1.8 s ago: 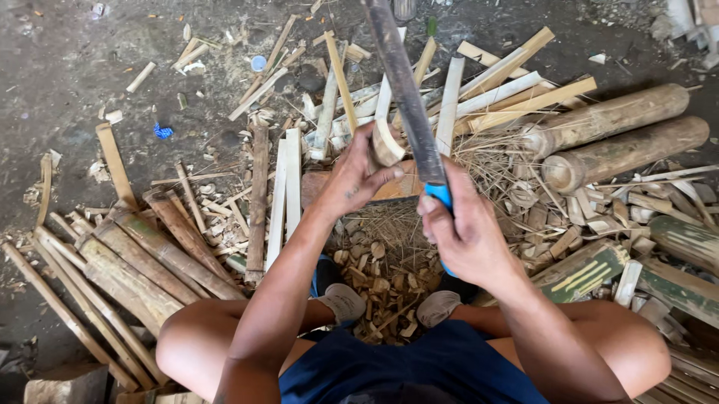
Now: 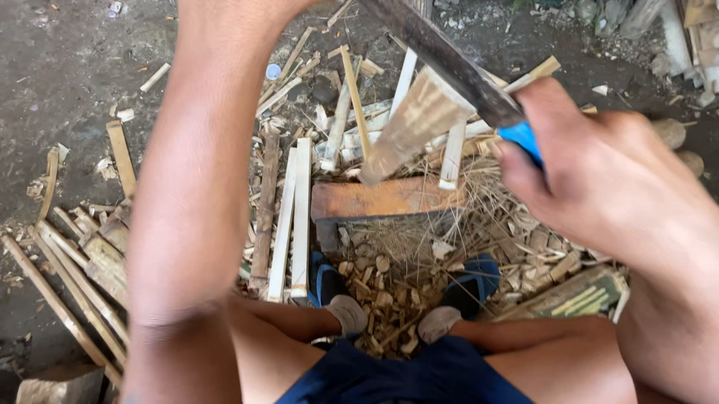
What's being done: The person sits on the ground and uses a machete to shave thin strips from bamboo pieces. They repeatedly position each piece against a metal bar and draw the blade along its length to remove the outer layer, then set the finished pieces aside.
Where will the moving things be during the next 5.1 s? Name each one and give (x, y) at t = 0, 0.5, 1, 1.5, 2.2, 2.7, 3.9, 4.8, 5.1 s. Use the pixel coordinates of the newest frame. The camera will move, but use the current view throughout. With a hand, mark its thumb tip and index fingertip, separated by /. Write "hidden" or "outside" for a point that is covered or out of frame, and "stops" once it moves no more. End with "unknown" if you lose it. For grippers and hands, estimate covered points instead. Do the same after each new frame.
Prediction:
blue-handled machete: (449, 65) (420, 139) (374, 173) (404, 191) (382, 192) (362, 187) (403, 123) (419, 197) (399, 185)
pale bamboo slat: (410, 126) (436, 137) (421, 142) (482, 122) (374, 100) (276, 148) (339, 102) (344, 120) (328, 133)
right hand: (494, 159)/(503, 135) (472, 188)/(472, 181) (444, 201)/(437, 189) (430, 215)/(421, 194) (378, 230)/(389, 218) (358, 238)/(363, 235) (398, 190)/(401, 185) (425, 227)/(429, 229) (415, 234)/(419, 233)

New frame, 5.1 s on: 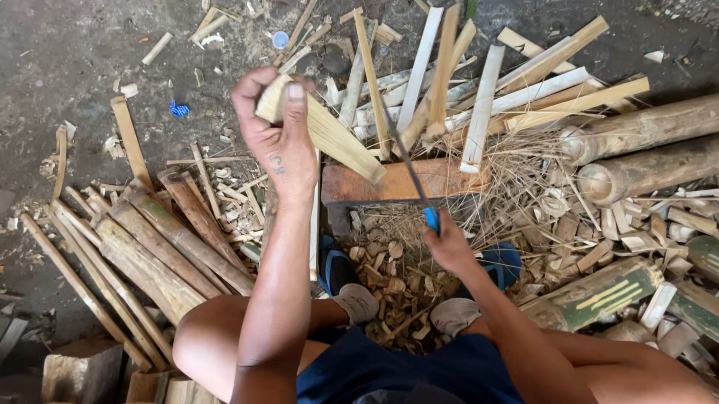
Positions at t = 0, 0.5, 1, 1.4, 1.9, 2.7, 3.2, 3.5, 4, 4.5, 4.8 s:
blue-handled machete: (411, 171) (346, 128) (384, 159) (334, 129) (389, 182) (358, 121) (397, 178) (402, 190) (415, 184) (396, 172) (372, 174)
pale bamboo slat: (326, 132) (338, 159) (345, 136) (327, 136) (330, 139) (330, 113) (330, 131) (301, 113) (321, 78) (331, 126) (329, 139)
left hand: (301, 93)/(284, 83) (340, 148)/(326, 137) (335, 96)/(328, 95) (294, 99)/(285, 101) (303, 123)/(292, 80) (340, 96)/(320, 90) (305, 95)/(264, 83) (351, 137)/(322, 116) (341, 110)/(330, 103) (300, 92)/(305, 73) (292, 99)/(300, 89)
right hand: (426, 225)/(430, 222) (397, 234)/(398, 222) (403, 215)/(407, 211) (373, 216)/(376, 204) (402, 224)/(406, 226) (386, 212)/(391, 208) (400, 221)/(405, 218) (414, 235)/(420, 235) (417, 234)/(422, 238) (408, 226)/(415, 230) (386, 222)/(389, 218)

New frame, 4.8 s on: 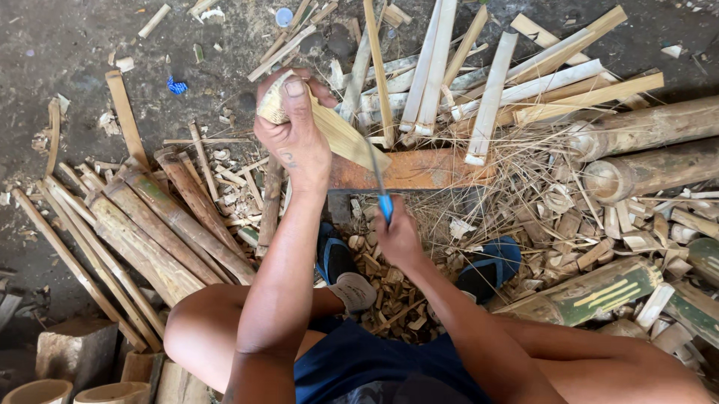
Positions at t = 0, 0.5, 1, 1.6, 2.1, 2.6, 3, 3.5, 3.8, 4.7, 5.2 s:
blue-handled machete: (374, 166) (356, 120) (395, 170) (394, 184) (396, 175) (398, 175) (313, 193) (268, 215) (265, 208) (345, 120) (514, 123)
pale bamboo slat: (331, 129) (330, 122) (329, 114) (336, 112) (316, 112) (281, 84) (221, 165) (164, 239) (198, 223) stops
brown bamboo slat: (272, 191) (272, 191) (272, 191) (272, 191) (272, 191) (272, 191) (272, 191) (272, 191) (200, 182) (217, 130) (432, 104)
left hand: (293, 87)/(302, 76) (300, 86)/(319, 78) (338, 99)/(281, 41) (350, 87)/(300, 63) (303, 77)/(264, 65) (312, 116)/(286, 100) (267, 198)/(246, 203) (212, 252)/(176, 261) (265, 227)/(255, 220) (273, 137)/(257, 126) (454, 146)/(429, 85)
right hand: (387, 215)/(391, 211) (393, 221)/(398, 219) (411, 219)/(415, 220) (401, 219)/(404, 220) (394, 210)/(399, 209) (403, 226)/(409, 229) (345, 232)/(353, 232) (302, 248)/(311, 247) (300, 244)/(308, 243) (369, 213)/(374, 211) (505, 233)/(517, 192)

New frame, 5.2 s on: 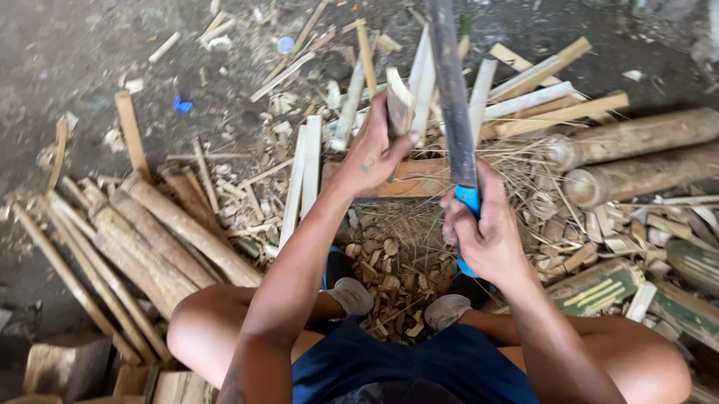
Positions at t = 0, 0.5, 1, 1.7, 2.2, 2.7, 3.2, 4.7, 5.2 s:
blue-handled machete: (455, 107) (459, 100) (451, 92) (425, 87) (435, 89) (391, 155) (401, 161) (386, 181) (393, 185)
brown bamboo slat: (399, 107) (436, 149) (437, 146) (434, 143) (427, 139) (419, 140) (404, 101) (376, 85) (391, 76)
left hand: (413, 134)/(388, 81) (444, 180)/(442, 125) (444, 176)/(438, 126) (437, 174)/(410, 129) unknown
right hand: (456, 202)/(464, 166) (470, 203)/(468, 165) (478, 200)/(488, 173) (488, 178)/(501, 170) (484, 161)/(490, 148) (439, 191)/(437, 178) (405, 196)/(403, 193) (387, 217)/(393, 217) (386, 216)/(389, 211)

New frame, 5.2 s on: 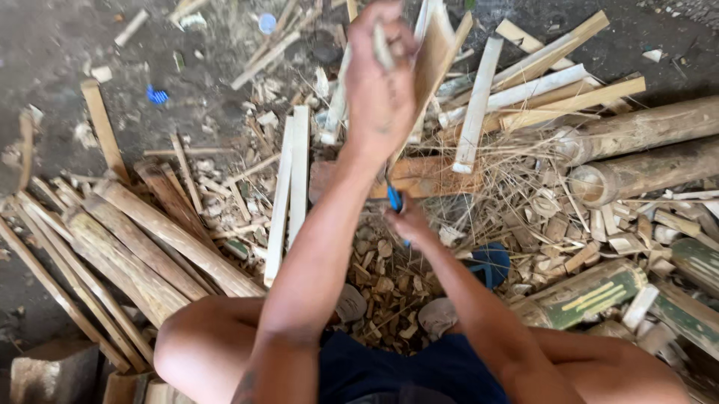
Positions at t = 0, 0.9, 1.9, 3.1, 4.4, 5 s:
blue-handled machete: (389, 182) (405, 97) (398, 182) (356, 123) (375, 117) (395, 183)
brown bamboo slat: (384, 73) (335, 113) (346, 124) (355, 138) (355, 112) (328, 111)
left hand: (392, 50)/(382, 1) (328, 85)/(309, 42) (316, 64)/(303, 43) (335, 93)/(329, 85) (364, 85)/(350, 77) (349, 118)/(323, 102)
right hand: (382, 215)/(385, 209) (410, 182)/(409, 173) (408, 225)/(414, 217) (385, 223)/(386, 211) (392, 215)/(393, 206) (402, 231)/(405, 231)

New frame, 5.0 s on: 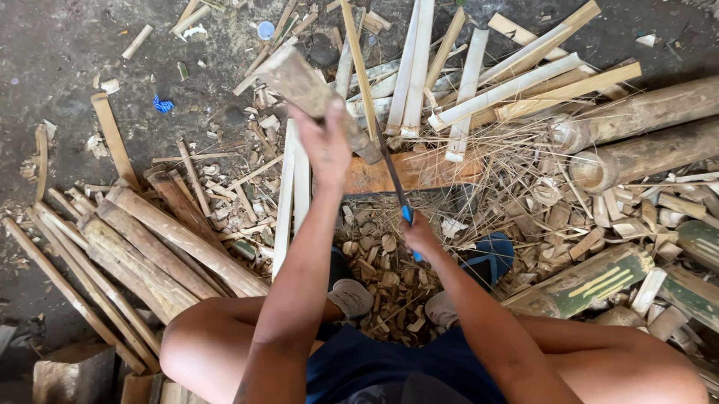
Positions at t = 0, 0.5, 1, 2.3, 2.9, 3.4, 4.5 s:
blue-handled machete: (393, 174) (391, 176) (376, 149) (351, 114) (362, 116) (389, 162) (219, 235)
brown bamboo slat: (320, 103) (363, 86) (322, 117) (318, 120) (313, 95) (307, 107) (179, 252)
left hand: (341, 110)/(314, 95) (342, 98)/(329, 79) (312, 99)/(319, 85) (352, 114)/(310, 93) (333, 81)/(299, 66) (346, 133)/(339, 124) (199, 260)/(167, 268)
right hand: (402, 221)/(405, 222) (406, 231)/(411, 230) (396, 221)/(398, 218) (386, 221)/(388, 212) (385, 207)/(387, 202) (399, 211)/(404, 209) (272, 266)/(278, 260)

